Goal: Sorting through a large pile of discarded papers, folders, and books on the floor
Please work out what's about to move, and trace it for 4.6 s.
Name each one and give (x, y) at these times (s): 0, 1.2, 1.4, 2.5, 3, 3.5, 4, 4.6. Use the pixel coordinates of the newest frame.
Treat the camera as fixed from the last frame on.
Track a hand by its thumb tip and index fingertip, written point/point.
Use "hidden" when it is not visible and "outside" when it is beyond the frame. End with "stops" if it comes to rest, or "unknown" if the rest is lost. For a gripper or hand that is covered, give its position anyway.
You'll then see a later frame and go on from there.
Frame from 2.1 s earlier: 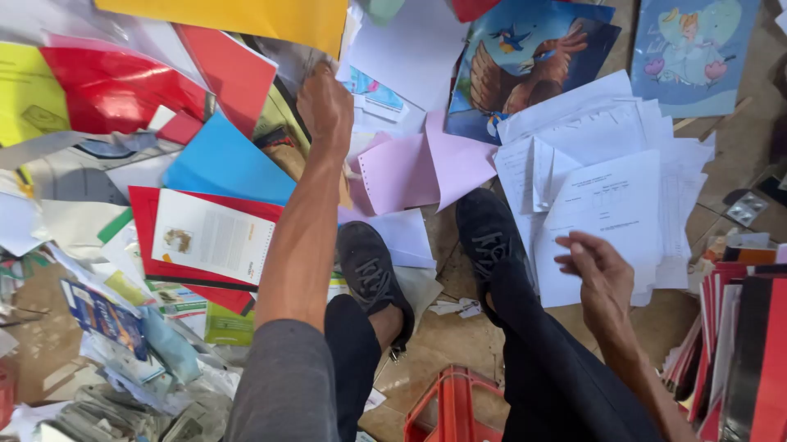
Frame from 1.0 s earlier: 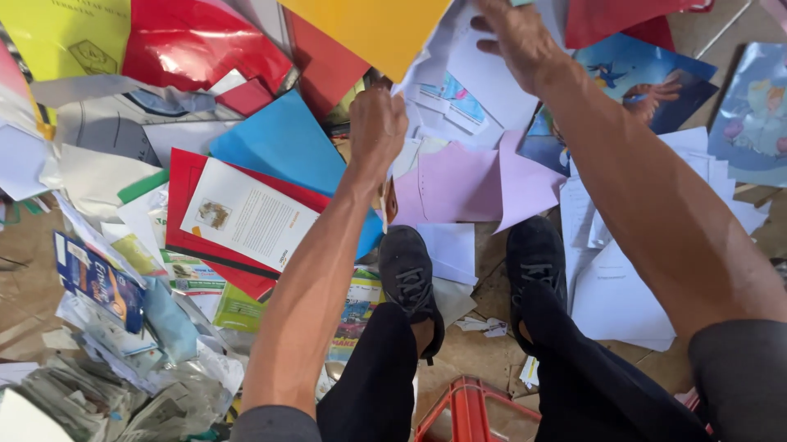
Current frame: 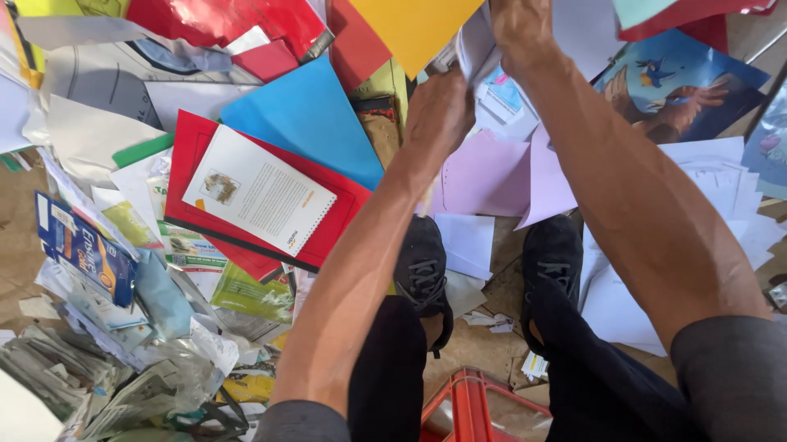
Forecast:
bundle of white printed papers: (470, 43) (736, 176) (729, 184) (516, 139) (538, 135) (520, 155) (502, 155) (498, 154)
white document with black-banded cover: hidden (600, 255) (594, 273) (492, 186) (527, 205) (682, 272) (715, 277) (715, 277)
white document with black-banded cover: hidden (691, 62) (641, 46) (452, 71) (460, 77) (485, 129) (474, 130) (507, 129)
creased white sheet with short text: hidden hidden hidden hidden hidden (497, 228) (498, 233) (497, 245)
blank white sheet: hidden hidden hidden (461, 278) (461, 280) (458, 261) (446, 265) (443, 262)
left hand: (473, 95)/(465, 87) (550, 148)/(507, 113) (491, 195)/(466, 168) (411, 190)/(386, 152) (414, 192)/(387, 153) (407, 187)/(376, 146) (409, 182)/(382, 150) (405, 179)/(370, 148)
right hand: outside (623, 262)/(631, 236) (602, 280)/(603, 251) (538, 191)/(538, 181) (571, 214)/(569, 199) (731, 341)/(734, 329) (546, 175)/(565, 125) (530, 138)/(539, 128)

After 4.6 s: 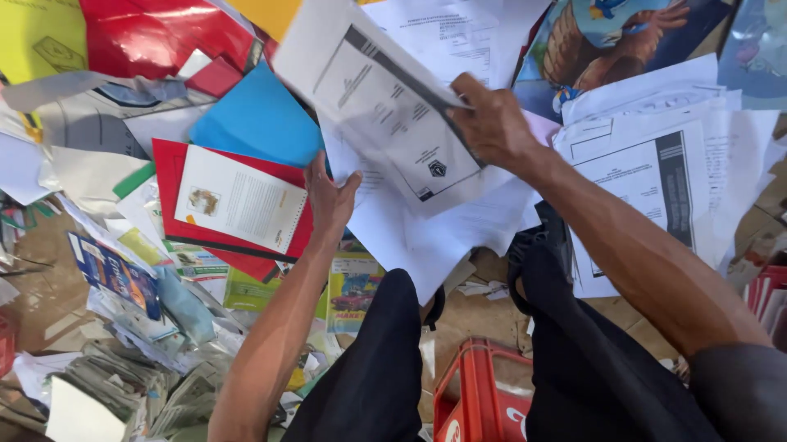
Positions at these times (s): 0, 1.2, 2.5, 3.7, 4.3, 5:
bundle of white printed papers: (424, 135) (434, 126) (434, 126) (434, 126) (414, 133) (441, 144)
white document with black-banded cover: (391, 113) (643, 163) (725, 268) (725, 268) hidden hidden
creased white sheet with short text: (473, 221) (490, 200) (542, 160) (665, 232) (665, 232) hidden
blank white sheet: (406, 246) (446, 260) (446, 260) (464, 199) (572, 162) (666, 210)
loose plain white sheet: hidden hidden hidden hidden (459, 233) (501, 217)
left hand: (360, 177)/(324, 155) (475, 202)/(471, 186) (572, 109)/(569, 99) (405, 215)/(404, 214) (370, 167)/(340, 146) (395, 177)/(391, 164)
right hand: (455, 114)/(460, 103) (694, 172)/(700, 145) (704, 221)/(744, 174) (508, 196)/(519, 179) (658, 174)/(651, 154) (600, 164)/(611, 128)

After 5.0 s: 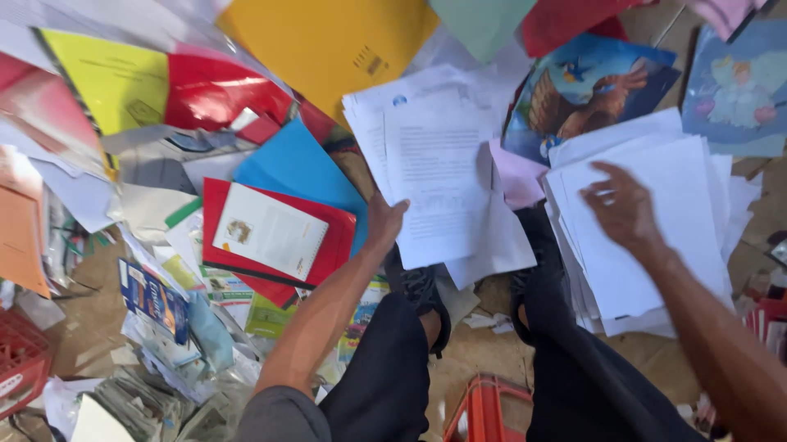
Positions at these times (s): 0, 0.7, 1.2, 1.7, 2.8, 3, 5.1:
bundle of white printed papers: (430, 166) (421, 310) (459, 245) (459, 74) (547, 415) (735, 260) (656, 291)
loose plain white sheet: (498, 246) (526, 374) (478, 388) (305, 360) (512, 409) hidden hidden
left hand: (403, 206)/(401, 196) (374, 281)/(360, 250) (346, 321)/(359, 265) (295, 347)/(289, 312) (403, 310)/(363, 227) (445, 246)/(423, 182) unknown
right hand: (586, 199)/(593, 167) (503, 184)/(503, 152) (516, 186)/(536, 157) (546, 77)/(536, 57) (657, 260)/(681, 228) outside (467, 170)/(461, 148)

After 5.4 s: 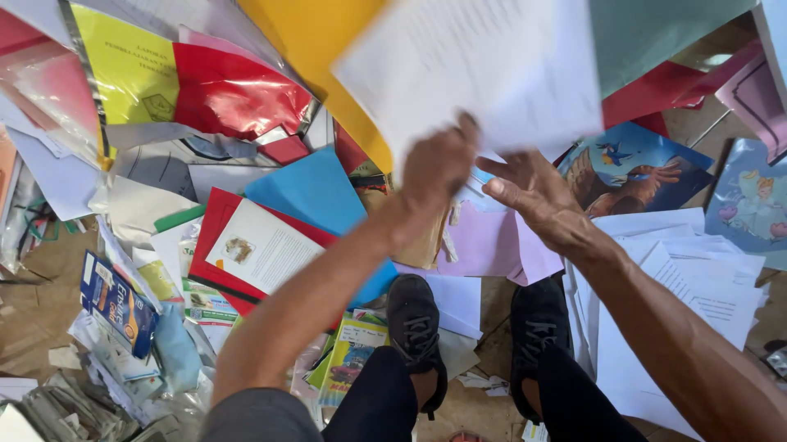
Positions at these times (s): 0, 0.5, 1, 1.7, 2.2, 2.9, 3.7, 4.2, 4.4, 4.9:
white question sheet: (480, 68) (688, 224) (651, 318) stops
yellow folder: (314, 43) (314, 43) (376, 101) (434, 108) (534, 138) (401, 151) (269, 259) stops
red folder with black spine: (465, 42) (465, 42) (465, 42) (387, 63) (356, 72) (302, 65) (212, 230) stops
pale green folder: (652, 31) (652, 31) (652, 31) (652, 31) (652, 31) (652, 31) (485, 95) (502, 100) (508, 101) (523, 105)
left hand: (461, 144)/(459, 124) (362, 157)/(340, 134) (344, 131)/(332, 136) (381, 145)/(393, 138) (359, 101)/(360, 97) (360, 193)/(349, 176) (262, 294)/(236, 278) (422, 144)/(411, 109) (426, 139)/(401, 96) (425, 141)/(404, 100)
right hand: (488, 189)/(509, 130) (747, 267)/(746, 237) (719, 301)/(751, 276) (511, 147)/(532, 133) (593, 188)/(598, 180) (452, 218)/(455, 203) (519, 97)/(516, 90) unknown

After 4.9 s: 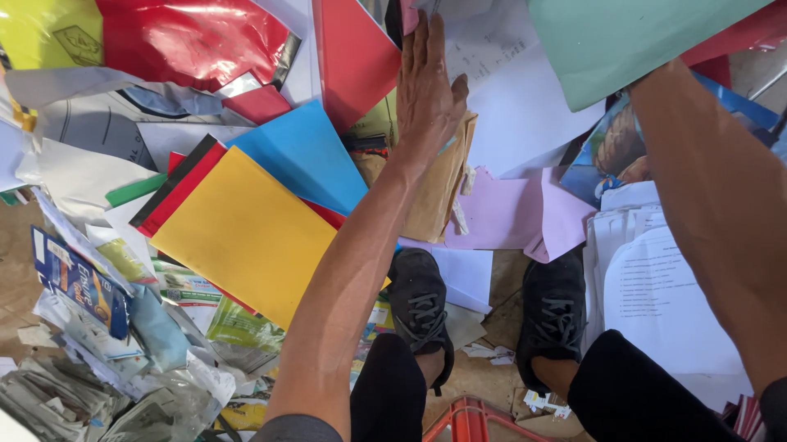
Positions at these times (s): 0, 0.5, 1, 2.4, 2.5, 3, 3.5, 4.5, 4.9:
pale green folder: (627, 37) (650, 60) (747, 132) (374, 255) (415, 280) stops
white booklet with black spine: hidden hidden (542, 42) (542, 42) (542, 42) (548, 74) (360, 122) (416, 161) (416, 161)
thick stack of white papers: (486, 49) (494, 67) (505, 200) (598, 175) (598, 168) (594, 183) (563, 158) (552, 244) (552, 238)
left hand: (458, 80)/(435, 20) (468, 92)/(442, 43) (543, 163)/(499, 121) (325, 190)/(320, 179) (429, 212)/(428, 194) (473, 154)/(458, 162) (236, 145)/(235, 148) (488, 239)/(466, 229) (515, 236)/(467, 215)
right hand: (601, 42)/(596, 19) (608, 136)/(607, 118) (635, 228)/(640, 212) (595, 241)/(603, 226) (595, 238)/(612, 218) (618, 182)/(669, 159) (615, 193)/(642, 153) (622, 259)/(618, 249) (582, 285)/(596, 253)

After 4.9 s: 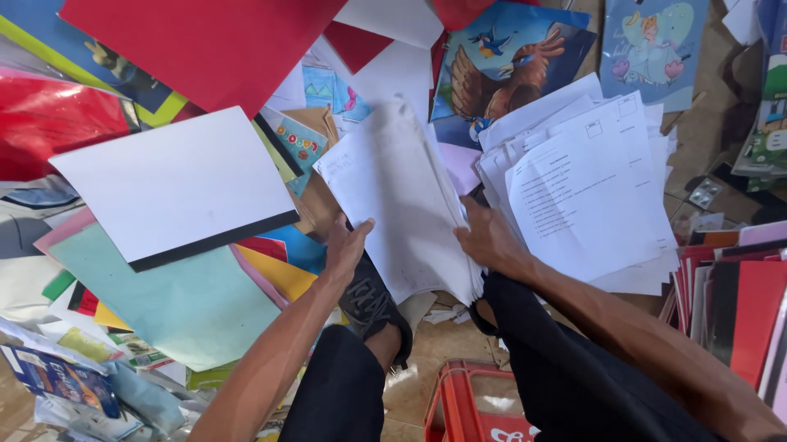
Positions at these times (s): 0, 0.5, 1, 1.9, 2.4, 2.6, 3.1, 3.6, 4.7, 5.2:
thick stack of white papers: (400, 203) (416, 172) (611, 186) (589, 206) (555, 215) stops
plain glossy red folder: (203, 43) (203, 43) (203, 43) (203, 43) (202, 67) (199, 74) (270, 92) (338, 145) (300, 164) outside
lime green and blue calendar book: (92, 55) (92, 55) (92, 55) (92, 55) (92, 55) (92, 55) (92, 55) (139, 75) (86, 120) (68, 374)
left hand: (377, 214)/(343, 211) (377, 213)/(367, 187) (549, 207)/(545, 204) (561, 214)/(515, 172) (238, 101)/(166, 116) (205, 106)/(143, 114) (271, 166)/(278, 158) (161, 105)/(97, 102) outside (80, 405)/(45, 417)
right hand: (455, 231)/(459, 198) (498, 234)/(498, 223) (666, 222)/(680, 199) (598, 191)/(649, 170) (487, 126)/(492, 91) (367, 92)/(357, 44) (350, 50)/(399, 4) (388, 122)/(380, 96) (370, 153)/(373, 144) (215, 421)/(172, 398)

